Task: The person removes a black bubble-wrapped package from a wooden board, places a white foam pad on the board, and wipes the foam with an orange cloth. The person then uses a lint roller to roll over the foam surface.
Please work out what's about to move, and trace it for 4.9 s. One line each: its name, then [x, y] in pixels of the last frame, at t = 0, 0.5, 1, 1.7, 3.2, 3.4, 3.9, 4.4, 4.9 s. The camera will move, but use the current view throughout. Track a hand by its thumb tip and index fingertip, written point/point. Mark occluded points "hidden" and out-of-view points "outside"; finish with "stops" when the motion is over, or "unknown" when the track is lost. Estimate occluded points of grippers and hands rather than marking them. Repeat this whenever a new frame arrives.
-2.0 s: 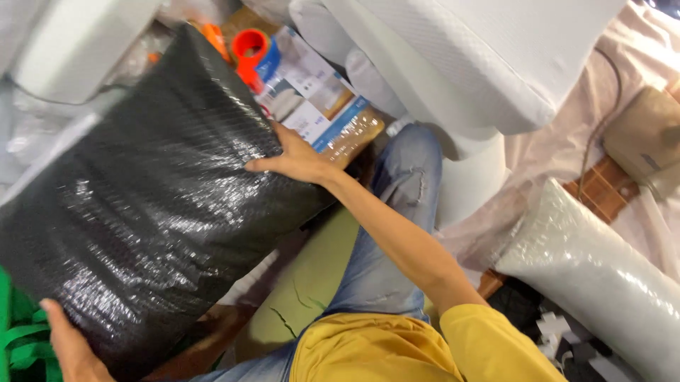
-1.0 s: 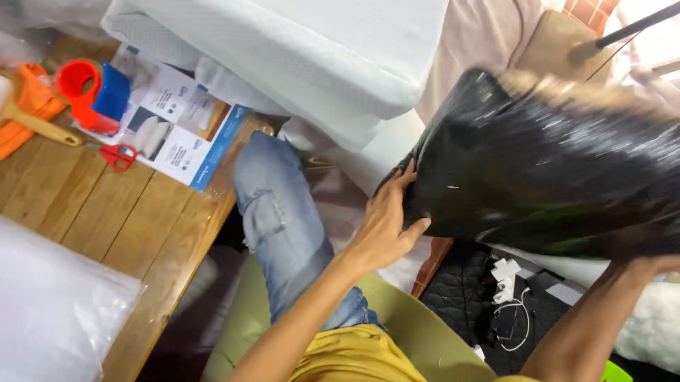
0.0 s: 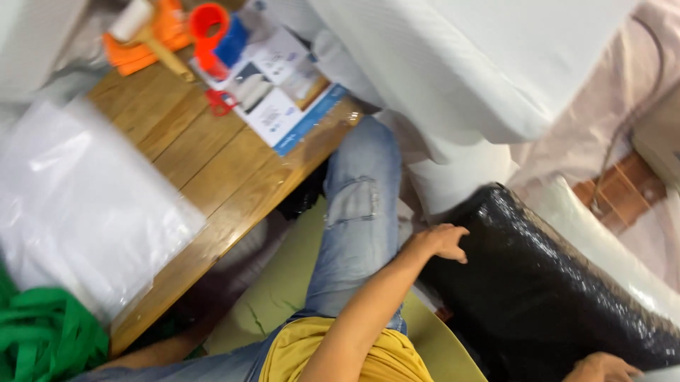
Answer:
black bubble-wrapped package: [537, 297] [475, 268] [457, 224] stops
white contoured foam pillow: [510, 53] [510, 53] [510, 53] [510, 53] [137, 191] [108, 226] [115, 236] [90, 240] [107, 210]
left hand: [467, 262]/[470, 231] [414, 307]/[430, 277] [118, 262]/[103, 261] [150, 249]/[114, 232] outside [3, 322]/outside outside outside outside
right hand: [640, 335]/[647, 353] [451, 198]/[457, 198] [266, 145]/[281, 161] [125, 132]/[102, 109] outside outside [6, 69]/[49, 17] [128, 136]/[160, 113] [155, 126]/[194, 109]

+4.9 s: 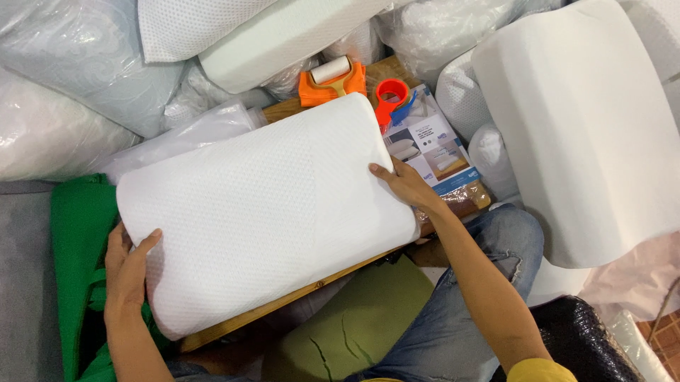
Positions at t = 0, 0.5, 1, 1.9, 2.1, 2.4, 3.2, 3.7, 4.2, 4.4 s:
white contoured foam pillow: [266, 212] [276, 223] [271, 217] stops
orange cloth: [331, 85] [331, 85] [331, 85] [331, 85] [331, 85] [331, 85] [339, 89] [351, 80] [344, 70] [293, 133]
red and blue tape dispenser: [392, 103] [392, 103] [390, 106] [416, 106] stops
left hand: [156, 231]/[128, 218] [161, 231]/[137, 229] [163, 228]/[138, 230] [163, 228]/[139, 231] [165, 230]/[137, 226] [219, 230]/[196, 206] [242, 231]/[219, 207] [242, 230]/[219, 206] [242, 229]/[220, 207] [219, 227]/[202, 211]
right hand: [372, 163]/[377, 156] [384, 146]/[394, 133] [403, 122]/[394, 100] [443, 123]/[423, 96] [428, 109]/[416, 88] [371, 112]/[367, 108] [354, 86]/[371, 88] [364, 65]/[369, 46] [366, 74]/[373, 36] [322, 143]/[313, 132]

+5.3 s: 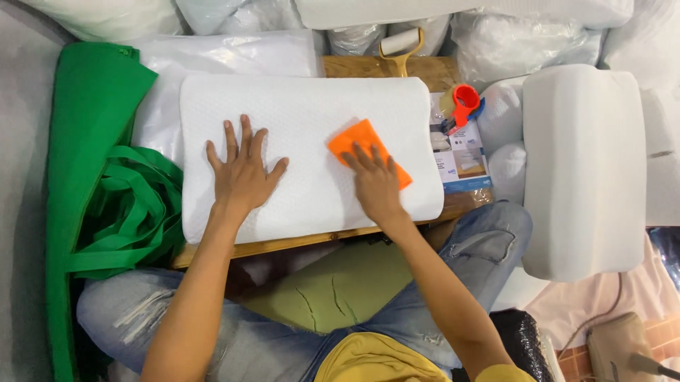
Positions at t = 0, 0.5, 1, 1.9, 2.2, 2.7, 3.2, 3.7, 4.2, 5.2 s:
orange cloth: [367, 154] [352, 164] [444, 174] [385, 140] [326, 351] [329, 197] [436, 183] [302, 215] [459, 196] [365, 103]
left hand: [284, 158]/[262, 132] [293, 168]/[264, 131] [292, 165]/[264, 133] [276, 155]/[264, 134] [276, 154]/[264, 133] [276, 155]/[265, 131] [279, 153]/[267, 130] [291, 165]/[272, 137] [288, 169]/[277, 141] [292, 157]/[285, 128]
right hand: [363, 172]/[346, 152] [359, 201]/[348, 173] [449, 195]/[442, 177] [394, 174]/[383, 147] [323, 292]/[300, 311] [345, 223]/[325, 201] [426, 215]/[431, 187] [300, 241]/[285, 231] [450, 216]/[473, 202] [368, 141]/[357, 112]

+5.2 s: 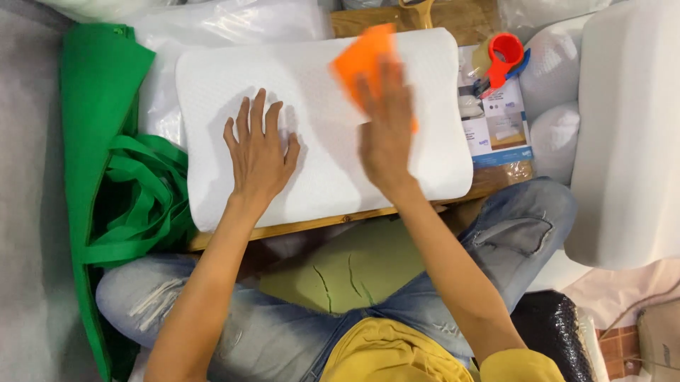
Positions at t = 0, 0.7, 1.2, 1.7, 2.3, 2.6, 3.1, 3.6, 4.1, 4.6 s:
orange cloth: [369, 69] [393, 19] [394, 38] [332, 51] [455, 81] [487, 189] [455, 221] [391, 178] [244, 253] [330, 124]
left hand: [290, 137]/[280, 105] [305, 138]/[284, 93] [302, 140]/[283, 95] [307, 138]/[282, 93] [306, 137]/[284, 90] [303, 135]/[281, 88] [307, 135]/[278, 88] [226, 146]/[210, 128] [215, 154]/[204, 134] [264, 191]/[218, 137]
right hand: [375, 114]/[359, 81] [397, 75]/[388, 31] [399, 65]/[388, 42] [341, 65]/[313, 53] [456, 100]/[460, 59] [510, 183]/[490, 158] [477, 216]/[462, 187] [372, 201]/[382, 167] [282, 235]/[260, 213] [324, 148]/[312, 122]

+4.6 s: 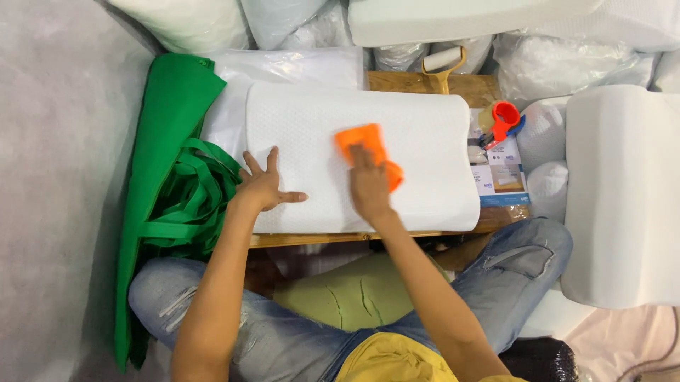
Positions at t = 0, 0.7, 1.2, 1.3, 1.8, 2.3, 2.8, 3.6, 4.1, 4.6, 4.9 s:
white contoured foam pillow: [361, 159] [361, 159] [361, 159] [361, 159] [360, 165] [371, 177] [356, 182] [311, 96] [379, 155] [357, 172] [357, 170]
orange cloth: [367, 152] [394, 107] [283, 119] [368, 140] [477, 209] [557, 166] [477, 112] [443, 247] [508, 221] [486, 191] [393, 93]
left hand: [307, 198]/[272, 149] [306, 203]/[274, 151] [299, 186]/[268, 152] [281, 157]/[251, 141] [280, 145]/[249, 152] [210, 134]/[276, 153] [312, 206]/[305, 168] [327, 184]/[314, 158] [286, 151]/[252, 127] [260, 161]/[239, 140] [340, 176]/[340, 150]
right hand: [358, 171]/[352, 148] [384, 110]/[377, 93] [317, 112]/[302, 103] [390, 114]/[378, 111] [464, 172]/[466, 180] [535, 140]/[535, 114] [459, 85]/[455, 60] [438, 194]/[431, 192] [479, 183]/[477, 174] [482, 173]/[504, 155] [395, 108]/[388, 90]

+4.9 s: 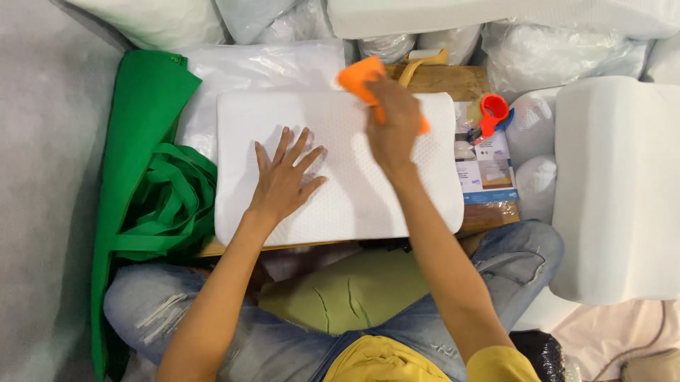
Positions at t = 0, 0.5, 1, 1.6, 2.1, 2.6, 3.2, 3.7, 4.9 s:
orange cloth: [372, 87] [407, 87] [348, 106] [439, 110] [364, 103] [354, 110] [324, 154] [492, 155] [365, 218]
left hand: [320, 175]/[319, 149] [326, 174]/[320, 143] [329, 176]/[321, 144] [329, 174]/[321, 143] [328, 174]/[320, 143] [327, 175]/[319, 145] [333, 179]/[320, 142] [334, 179]/[322, 142] [329, 187]/[329, 165]
right hand: [375, 102]/[366, 84] [424, 100]/[419, 88] [366, 122]/[339, 105] [448, 129]/[460, 99] [371, 143]/[364, 124] [371, 135]/[346, 121] [351, 179]/[333, 153] [480, 179]/[488, 154] [374, 243]/[353, 231]

